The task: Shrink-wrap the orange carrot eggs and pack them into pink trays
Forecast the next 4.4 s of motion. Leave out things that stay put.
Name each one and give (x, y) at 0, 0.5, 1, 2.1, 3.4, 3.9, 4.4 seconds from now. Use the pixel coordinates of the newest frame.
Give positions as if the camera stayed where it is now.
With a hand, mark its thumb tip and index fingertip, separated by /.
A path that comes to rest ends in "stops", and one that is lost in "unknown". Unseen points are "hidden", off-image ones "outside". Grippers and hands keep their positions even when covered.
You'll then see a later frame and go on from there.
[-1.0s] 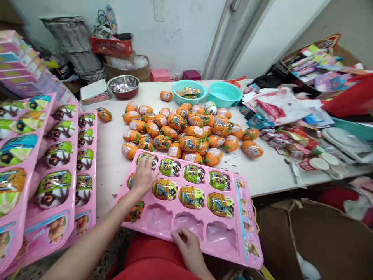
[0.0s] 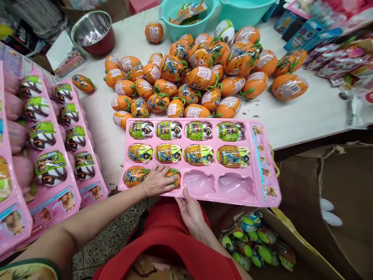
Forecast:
orange carrot egg: hidden hidden hidden (262, 117) (213, 179) (211, 184) (216, 179)
left hand: (173, 187)/(176, 177) (167, 194)/(168, 174) (155, 190)/(168, 183) (238, 129)/(242, 115) (212, 189)/(211, 182) (194, 190)/(203, 177) (215, 81)/(223, 64)
right hand: (182, 186)/(183, 187) (181, 186)/(180, 185) (177, 185)/(177, 183) (222, 186)/(217, 188) (216, 188)/(212, 188) (205, 192)/(200, 194) (241, 194)/(235, 188)

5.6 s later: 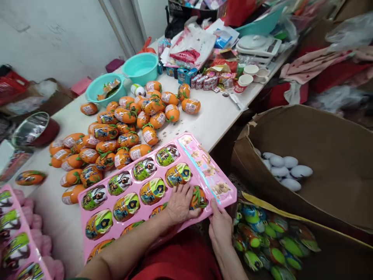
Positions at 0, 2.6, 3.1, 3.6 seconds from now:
pink egg tray: (154, 198) (104, 227) hidden outside
orange carrot egg: (197, 198) hidden hidden outside
left hand: (199, 208)/(194, 187) (92, 264)/(97, 265) unknown

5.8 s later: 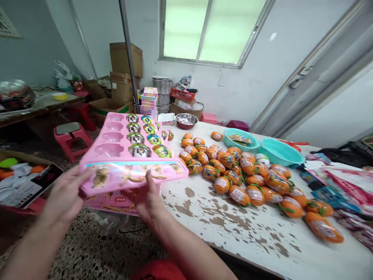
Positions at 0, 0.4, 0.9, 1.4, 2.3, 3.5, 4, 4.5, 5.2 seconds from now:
pink egg tray: (133, 152) (173, 141) (263, 218) (249, 255) (255, 253) (261, 253) (261, 253) (261, 253) (255, 252)
orange carrot egg: hidden hidden hidden (229, 185) hidden (258, 187) (268, 218) (198, 224) (197, 223)
left hand: (104, 171)/(102, 164) (112, 145)/(131, 148) (180, 187)/(177, 181) (186, 219)/(171, 213) unknown
right hand: (146, 174)/(137, 174) (199, 129)/(192, 124) outside outside (315, 260)/(322, 254) unknown

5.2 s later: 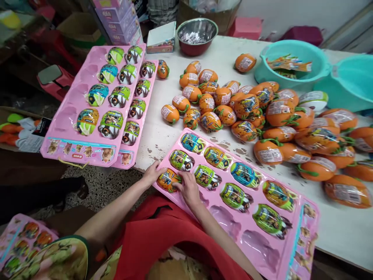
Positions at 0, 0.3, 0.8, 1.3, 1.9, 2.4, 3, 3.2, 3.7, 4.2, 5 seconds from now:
pink egg tray: (233, 201) (233, 198) (236, 195) (239, 199) (241, 191) (250, 194) (248, 199) (251, 196) (263, 202) (279, 209) (300, 217)
orange carrot egg: (168, 180) (171, 179) (182, 172) stops
orange carrot egg: (192, 118) (192, 118) (192, 118) (193, 120) (206, 195) (204, 192) (206, 188) stops
orange carrot egg: (211, 121) (211, 121) (211, 121) (211, 121) (211, 121) (211, 121) (214, 120) (213, 117) (243, 218) (241, 216) (243, 214)
left hand: (168, 169)/(163, 168) (173, 183)/(164, 163) (177, 138)/(181, 128) (193, 120)/(200, 114) (213, 211)/(218, 197) (218, 199)/(223, 190) (217, 129)/(224, 121) (213, 129)/(222, 116) (248, 226)/(250, 212) (261, 218)/(265, 210) (272, 139)/(264, 125)
right hand: (175, 183)/(178, 174) (185, 205)/(183, 201) (197, 203)/(191, 202) (222, 223)/(215, 221) (218, 206)/(212, 207) (218, 208)/(212, 208) (236, 228)/(228, 227) (246, 232)/(242, 233) (252, 233)/(244, 233) (258, 235)/(247, 233) (282, 267)/(273, 266)

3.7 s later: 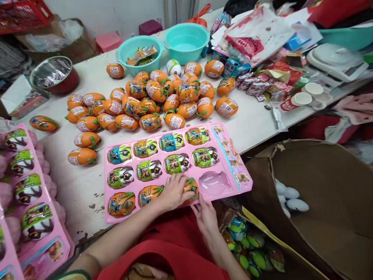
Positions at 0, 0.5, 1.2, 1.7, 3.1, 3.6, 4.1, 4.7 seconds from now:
pink egg tray: (178, 170) (181, 170) (185, 166) (185, 166) (184, 160) (179, 162) (179, 162) (172, 168)
orange carrot egg: (150, 121) (150, 121) (145, 120) (200, 168) (260, 113) (232, 89) stops
orange carrot egg: (174, 121) (174, 121) (174, 121) (174, 121) (174, 121) (170, 119) (229, 152) (222, 179)
left hand: (190, 193)/(186, 180) (193, 178)/(194, 167) (157, 119)/(148, 112) unknown
right hand: (197, 194)/(200, 196) (200, 192)/(200, 195) (226, 196)/(229, 198) (223, 153)/(207, 152) (254, 106)/(270, 113) unknown

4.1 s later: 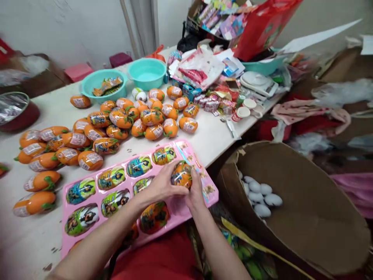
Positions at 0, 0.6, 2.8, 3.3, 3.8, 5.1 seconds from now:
pink egg tray: outside outside outside outside outside (94, 234)
orange carrot egg: (182, 176) (187, 201) hidden hidden hidden hidden
left hand: (183, 183)/(180, 161) (191, 208)/(192, 196) unknown

